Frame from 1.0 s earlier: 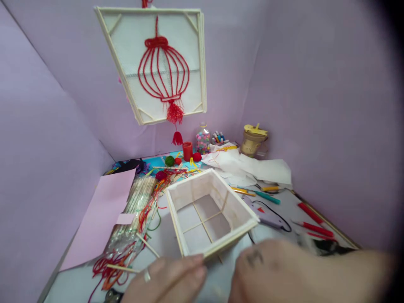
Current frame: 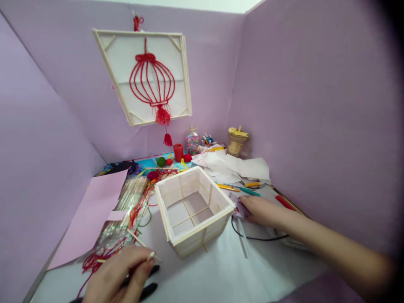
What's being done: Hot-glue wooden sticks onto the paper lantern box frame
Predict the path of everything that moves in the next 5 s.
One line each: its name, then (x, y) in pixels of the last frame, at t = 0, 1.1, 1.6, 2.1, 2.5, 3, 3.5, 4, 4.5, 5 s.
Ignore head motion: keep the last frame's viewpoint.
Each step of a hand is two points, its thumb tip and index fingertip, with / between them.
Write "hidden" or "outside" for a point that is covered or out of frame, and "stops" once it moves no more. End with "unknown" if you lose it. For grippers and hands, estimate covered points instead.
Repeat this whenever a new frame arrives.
lilac hot glue gun: (239, 207) (181, 206) (179, 202) (179, 202) (179, 202) (179, 202) (179, 202) (180, 202) (176, 181) (173, 184)
short wooden stick: (151, 256) (157, 225) stops
left hand: (150, 262)/(149, 257) (147, 223)/(158, 217) (148, 223)/(160, 219) (149, 223)/(162, 217) (146, 225)/(161, 216) (148, 223)/(162, 214) (147, 223)/(162, 214) (148, 223)/(162, 213) (149, 221)/(162, 213) (150, 225)/(162, 209)
right hand: (250, 218)/(242, 208) (194, 200)/(192, 201) (188, 198)/(187, 197) (189, 197)/(186, 196) (189, 197)/(188, 197) (189, 197)/(189, 198) (189, 196)/(187, 197) (189, 198)/(188, 198) (182, 194)/(185, 193) (175, 199)/(176, 201)

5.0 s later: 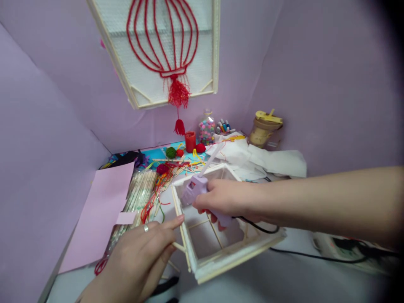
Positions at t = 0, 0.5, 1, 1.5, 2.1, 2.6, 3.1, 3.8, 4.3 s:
short wooden stick: (179, 247) (178, 247) (178, 246) (178, 246) (178, 246) (179, 245) (179, 246) (178, 245) (153, 240)
left hand: (169, 245)/(182, 223) (168, 245)/(183, 221) (169, 244)/(184, 221) (169, 244)/(184, 221) (170, 243)/(185, 220) (170, 244)/(185, 219) (170, 244)/(184, 220) (170, 243)/(184, 221) (152, 243)/(162, 246)

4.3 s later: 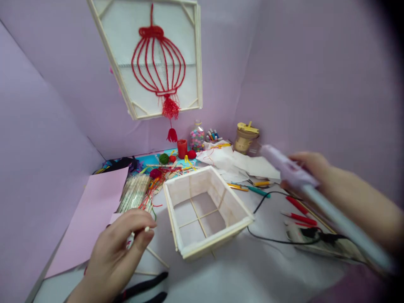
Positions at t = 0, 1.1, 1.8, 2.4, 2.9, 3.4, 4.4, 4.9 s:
short wooden stick: (146, 229) (207, 263) (187, 203) (186, 202) hidden hidden hidden hidden
left hand: (146, 232)/(154, 233) (220, 294)/(191, 260) (168, 222)/(171, 229) (169, 223)/(173, 227) (176, 237)/(184, 233) (179, 238)/(185, 236) (179, 240)/(184, 238) (179, 241)/(185, 238)

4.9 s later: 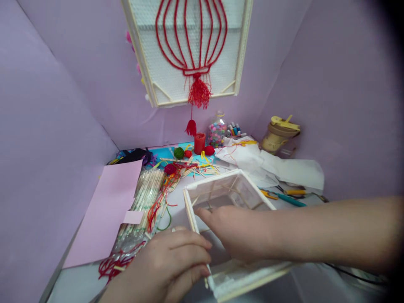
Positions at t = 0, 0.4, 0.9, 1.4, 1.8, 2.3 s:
short wooden stick: hidden hidden (195, 200) (194, 201) (195, 201) (196, 213)
left hand: (208, 266)/(216, 263) (209, 266)/(215, 263) (208, 264)/(215, 260) (207, 264)/(215, 262) (206, 264)/(215, 263) (178, 213)/(184, 214)
right hand: (228, 246)/(200, 221) (224, 233)/(196, 206) (222, 234)/(196, 208) (221, 232)/(191, 199) (221, 232)/(192, 201) unknown

